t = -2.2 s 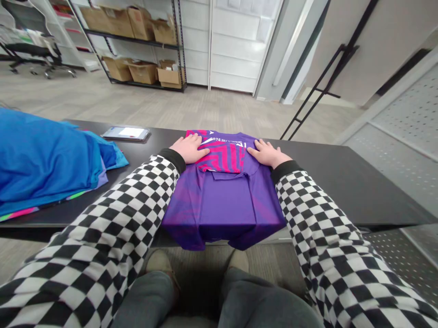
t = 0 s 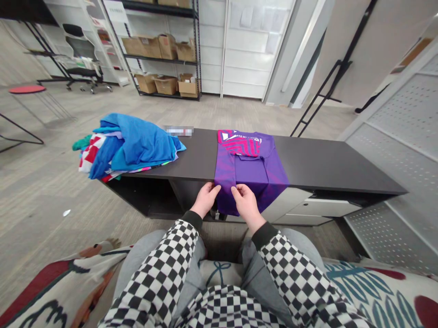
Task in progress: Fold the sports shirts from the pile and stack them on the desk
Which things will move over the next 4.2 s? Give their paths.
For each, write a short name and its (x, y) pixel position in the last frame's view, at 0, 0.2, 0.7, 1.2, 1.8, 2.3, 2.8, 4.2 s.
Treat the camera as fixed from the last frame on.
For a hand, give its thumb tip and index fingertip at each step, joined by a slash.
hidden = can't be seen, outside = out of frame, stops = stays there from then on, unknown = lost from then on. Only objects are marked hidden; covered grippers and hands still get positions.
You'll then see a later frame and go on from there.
purple and pink sports shirt: (248, 169) (248, 170) (246, 171) (244, 168) (241, 166) (239, 167) (237, 168) (240, 178)
right hand: (232, 187)/(233, 190) (236, 186)/(235, 191) (237, 184)/(239, 196) (214, 223)/(234, 231) (236, 197)/(250, 212) (233, 204)/(250, 216) (239, 199)/(251, 210) (261, 214)/(260, 212)

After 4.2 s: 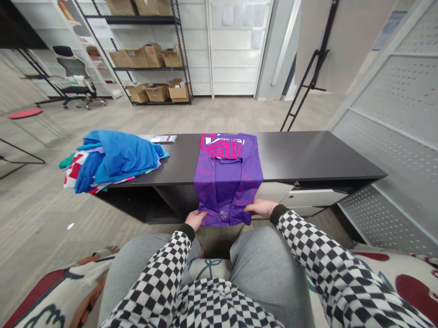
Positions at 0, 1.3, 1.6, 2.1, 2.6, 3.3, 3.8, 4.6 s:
purple and pink sports shirt: (228, 178) (224, 182) (223, 165) (229, 161) (230, 160) (230, 159) (230, 159) (227, 152)
left hand: (211, 211)/(208, 213) (185, 211)/(197, 209) (194, 174)/(202, 175) (213, 134)/(216, 133) (212, 135)/(208, 130) (207, 137)/(212, 136) unknown
right hand: (243, 211)/(244, 210) (272, 211)/(263, 208) (274, 175)/(268, 171) (248, 138)/(251, 136) (247, 135)/(252, 135) (252, 136)/(248, 135) (251, 139)/(249, 137) (248, 167)/(244, 159)

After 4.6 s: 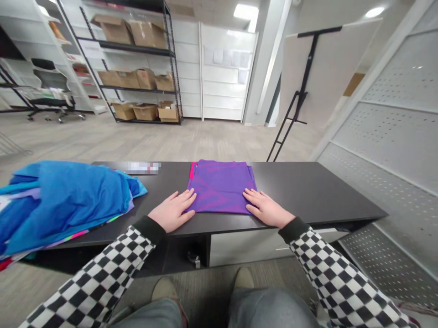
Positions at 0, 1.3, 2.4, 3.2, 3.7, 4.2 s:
purple and pink sports shirt: (221, 187) (220, 325) (222, 208) (223, 200) (222, 197) hidden
left hand: (193, 211)/(198, 195) (142, 315)/(152, 311) (191, 179)/(186, 181) (181, 167)/(182, 166) (179, 174)/(181, 170) (181, 176)/(183, 172)
right hand: (247, 207)/(241, 195) (297, 301)/(282, 293) (246, 180)/(250, 182) (244, 165)/(242, 163) (214, 179)/(212, 170) unknown

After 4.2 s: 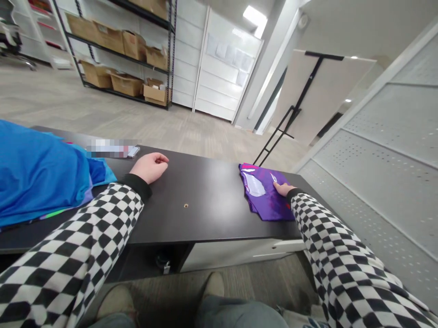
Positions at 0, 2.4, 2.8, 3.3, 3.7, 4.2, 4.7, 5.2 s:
purple and pink sports shirt: hidden (301, 194) (300, 190) (302, 192) (313, 196) (359, 212) stops
left hand: (166, 168)/(168, 164) (163, 168)/(163, 167) (162, 170)/(165, 167) (162, 170)/(165, 168) (161, 169)/(164, 167) (163, 168)/(165, 168) (168, 180)/(172, 182) (82, 193)/(93, 192)

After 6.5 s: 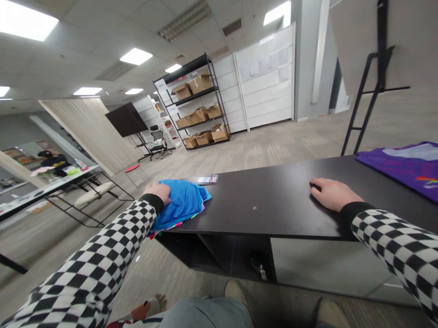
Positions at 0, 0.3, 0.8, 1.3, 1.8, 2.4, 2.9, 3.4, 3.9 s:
blue sports shirt with white print: (178, 196) (178, 194) (201, 165) (222, 179) (231, 183) (257, 188) (258, 188) (255, 189) (251, 194)
left hand: (172, 202)/(169, 197) (172, 182)/(167, 183) (200, 122)/(199, 125) (221, 171)/(221, 167) (262, 190)/(263, 192) (256, 191)/(257, 183) (254, 190)/(257, 187) (239, 254)/(246, 232) (245, 238)/(251, 231)
right hand: (311, 189)/(309, 185) (311, 189)/(308, 186) (311, 189)/(308, 186) (312, 187)/(308, 186) (313, 186)/(309, 184) (312, 183)/(309, 184) (297, 202)/(294, 198) (291, 210)/(285, 199) (265, 226)/(262, 226)

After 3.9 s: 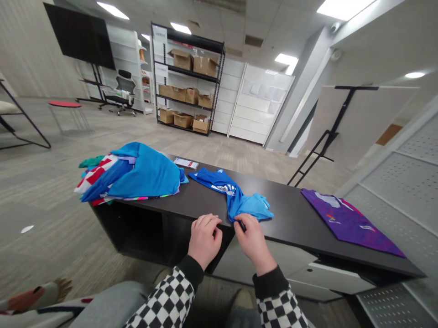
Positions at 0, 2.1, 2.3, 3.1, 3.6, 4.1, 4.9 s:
blue sports shirt with white print: (231, 193) (225, 231) (220, 237) (218, 255) (226, 257) (230, 251) (224, 258)
right hand: (236, 224)/(232, 223) (228, 231)/(228, 218) (218, 261)/(217, 257) (226, 231)/(220, 233) (225, 240)/(228, 236) (227, 234)/(231, 231) (235, 226)/(241, 232)

